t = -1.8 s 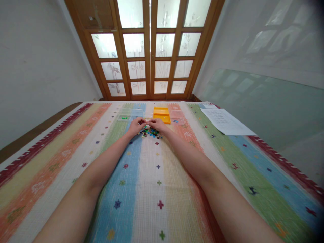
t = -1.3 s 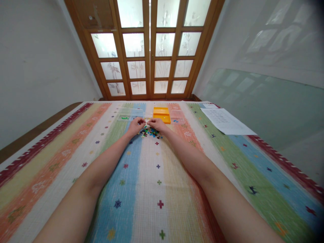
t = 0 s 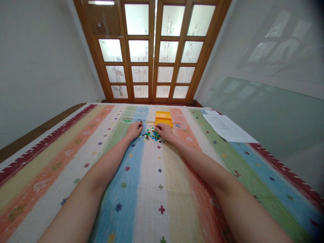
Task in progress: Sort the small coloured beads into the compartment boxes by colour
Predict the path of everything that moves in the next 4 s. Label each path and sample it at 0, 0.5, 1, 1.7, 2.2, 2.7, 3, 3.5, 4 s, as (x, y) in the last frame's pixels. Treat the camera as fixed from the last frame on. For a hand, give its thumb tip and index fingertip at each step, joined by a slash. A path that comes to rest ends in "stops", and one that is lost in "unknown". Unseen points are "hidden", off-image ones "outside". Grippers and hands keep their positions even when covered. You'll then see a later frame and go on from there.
small green bead: (142, 125) (128, 119) hidden hidden hidden hidden hidden hidden hidden
left hand: (142, 128)/(143, 128) (129, 119)/(129, 119) (125, 120)/(125, 117) (127, 122)/(129, 119) (131, 123)/(134, 121) (139, 131)/(143, 130) (142, 132)/(144, 132) (148, 130)/(150, 129) (150, 131)/(151, 132)
right hand: (156, 128)/(155, 130) (146, 129)/(146, 130) (145, 128)/(145, 129) (145, 129)/(144, 129) (145, 125)/(144, 126) (152, 122)/(152, 122) (161, 127)/(160, 128) (161, 130)/(159, 129) (156, 133)/(153, 131)

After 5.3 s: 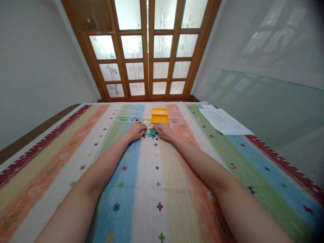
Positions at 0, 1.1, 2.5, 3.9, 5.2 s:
left hand: (145, 131)/(148, 131) (135, 122)/(139, 120) (143, 128)/(146, 129) (126, 119)/(129, 116) (144, 127)/(148, 127)
right hand: (154, 128)/(152, 129) (154, 128)/(153, 130) (149, 131)/(148, 132) (161, 123)/(159, 123) (159, 133)/(159, 132)

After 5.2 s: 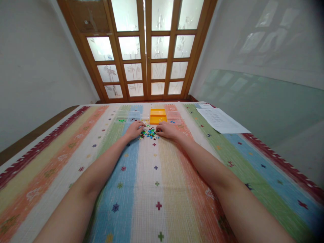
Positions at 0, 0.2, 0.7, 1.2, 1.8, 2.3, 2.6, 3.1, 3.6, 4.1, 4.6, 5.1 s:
left hand: (143, 127)/(146, 127) (148, 131)/(151, 131) (150, 132)/(154, 132) (151, 132)/(156, 132) (133, 121)/(137, 119) (120, 121)/(120, 116) (132, 121)/(135, 120) (150, 131)/(154, 126) (151, 132)/(155, 126) (139, 122)/(141, 119) (130, 121)/(131, 116) (129, 121)/(127, 115)
right hand: (158, 133)/(157, 132) (158, 131)/(157, 132) (157, 131)/(156, 131) (156, 129)/(155, 129) (156, 133)/(156, 133) (156, 132)/(155, 133) (156, 129)/(156, 130) (156, 126)/(155, 127) (156, 126)/(155, 127) (160, 125)/(159, 126) (159, 129)/(158, 130) (157, 129)/(156, 129)

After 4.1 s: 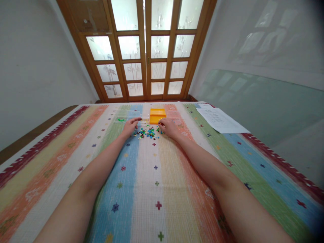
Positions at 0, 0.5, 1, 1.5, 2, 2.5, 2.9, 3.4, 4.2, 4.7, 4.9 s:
left hand: (139, 122)/(141, 119) (129, 121)/(130, 116) (129, 121)/(127, 115) (132, 121)/(131, 116) (134, 128)/(136, 129) (137, 129)/(136, 129) (146, 127)/(145, 127) (151, 129)/(149, 129) (154, 140)/(156, 140) (153, 136)/(153, 137) (150, 130)/(149, 131)
right hand: (159, 125)/(158, 126) (159, 129)/(158, 130) (157, 128)/(156, 129) (157, 130)/(155, 132) (161, 123)/(158, 119) (161, 124)/(158, 121) (156, 126)/(153, 126) (152, 129)/(152, 130) (164, 121)/(164, 122) (166, 120)/(163, 119) (164, 122)/(161, 121)

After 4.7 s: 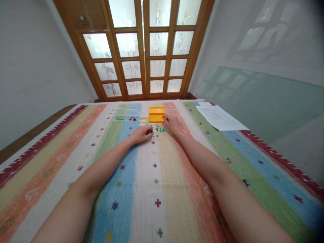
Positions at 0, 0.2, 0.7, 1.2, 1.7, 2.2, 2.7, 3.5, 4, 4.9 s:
left hand: (152, 135)/(152, 135) (149, 129)/(148, 129) (127, 115)/(127, 116) (128, 116)/(129, 117) (135, 131)/(133, 130) (134, 135)/(135, 134) (135, 131)/(135, 130) (134, 134)/(134, 133) (135, 129)/(133, 129) (122, 118)/(121, 116)
right hand: (165, 119)/(162, 117) (163, 120)/(160, 119) (161, 122)/(158, 120) (159, 122)/(156, 122) (159, 123)/(156, 123) unknown

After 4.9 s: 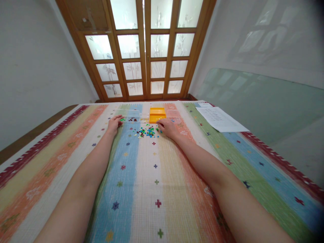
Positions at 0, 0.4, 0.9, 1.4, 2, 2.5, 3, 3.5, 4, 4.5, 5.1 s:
left hand: (122, 119)/(122, 116) (126, 119)/(125, 117) (135, 133)/(134, 132) (129, 121)/(127, 121) (125, 119)/(126, 118) (134, 123)/(135, 121) (135, 123)/(136, 123) (135, 124)/(135, 123) (134, 124)/(135, 124) (128, 119)/(131, 118) (130, 125)/(133, 124)

